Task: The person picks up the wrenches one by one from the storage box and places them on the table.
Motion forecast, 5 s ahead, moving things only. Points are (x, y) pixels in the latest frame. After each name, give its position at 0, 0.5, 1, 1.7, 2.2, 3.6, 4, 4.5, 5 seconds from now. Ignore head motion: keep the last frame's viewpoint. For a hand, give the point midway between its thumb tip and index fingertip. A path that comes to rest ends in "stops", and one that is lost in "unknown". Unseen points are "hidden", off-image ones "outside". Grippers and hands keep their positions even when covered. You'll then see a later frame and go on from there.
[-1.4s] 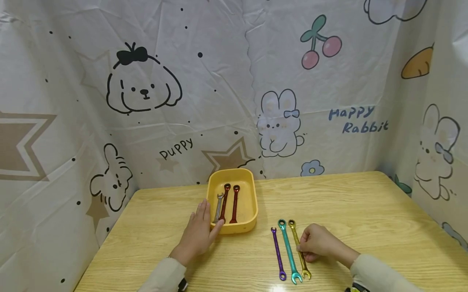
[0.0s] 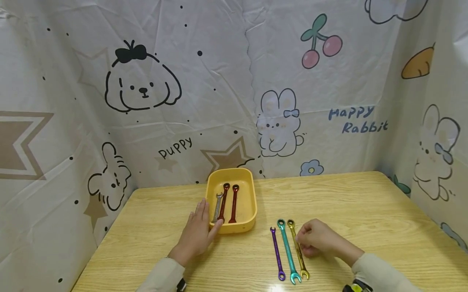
right hand: (294, 238) (263, 213) (240, 197) (233, 199) (234, 206) (234, 209) (235, 209) (234, 207) (228, 200)

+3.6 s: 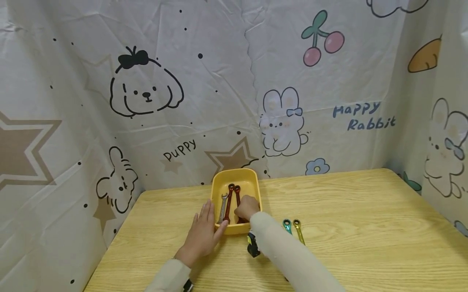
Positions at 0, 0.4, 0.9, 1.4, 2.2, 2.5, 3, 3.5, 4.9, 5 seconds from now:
red ratchet wrench: (238, 202) (238, 202) (237, 202) (234, 197) (233, 192) (233, 192) (246, 196) (272, 212) (316, 244) (316, 245)
right hand: (238, 210) (240, 209) (239, 207) (232, 201) (232, 193) (232, 191) (245, 197) (269, 212) (311, 242) (311, 243)

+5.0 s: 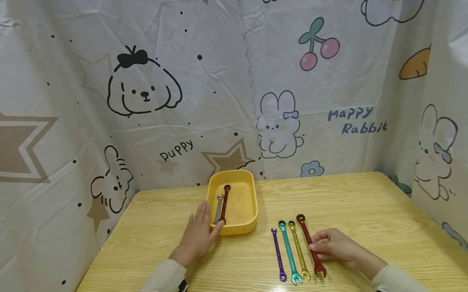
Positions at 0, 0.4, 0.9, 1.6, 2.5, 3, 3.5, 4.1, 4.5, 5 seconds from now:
right hand: (306, 244) (306, 247) (307, 247) (308, 248) (308, 248) (304, 222) (274, 196) (239, 188) (230, 194) (225, 203)

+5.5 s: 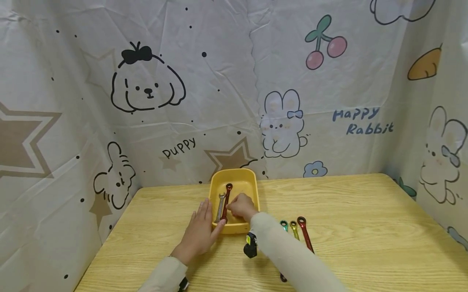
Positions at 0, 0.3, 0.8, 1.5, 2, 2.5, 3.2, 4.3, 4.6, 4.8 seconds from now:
right hand: (228, 207) (229, 208) (227, 208) (227, 208) (226, 208) (230, 210) (233, 207) (228, 201) (227, 198) (228, 198)

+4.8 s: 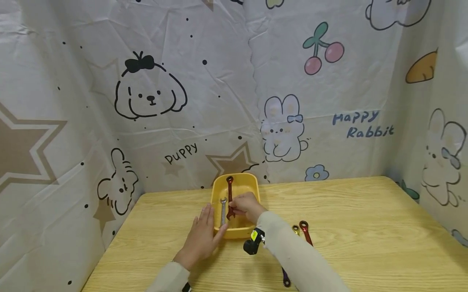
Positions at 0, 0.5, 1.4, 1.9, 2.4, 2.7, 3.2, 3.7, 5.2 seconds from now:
red ratchet wrench: (230, 198) (236, 197) (283, 219) (315, 235) (323, 248) (323, 250) stops
right hand: (229, 202) (237, 202) (283, 225) (314, 241) (323, 252) (324, 254) stops

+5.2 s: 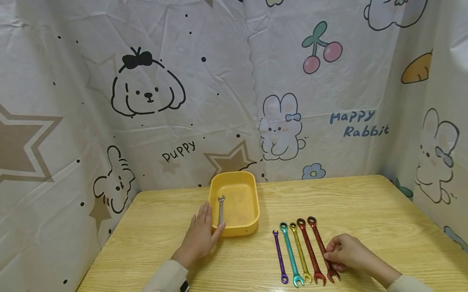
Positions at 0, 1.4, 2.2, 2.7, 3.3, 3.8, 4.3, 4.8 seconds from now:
right hand: (323, 253) (267, 204) (231, 199) (225, 203) (224, 212) (222, 214) (220, 214) (224, 215)

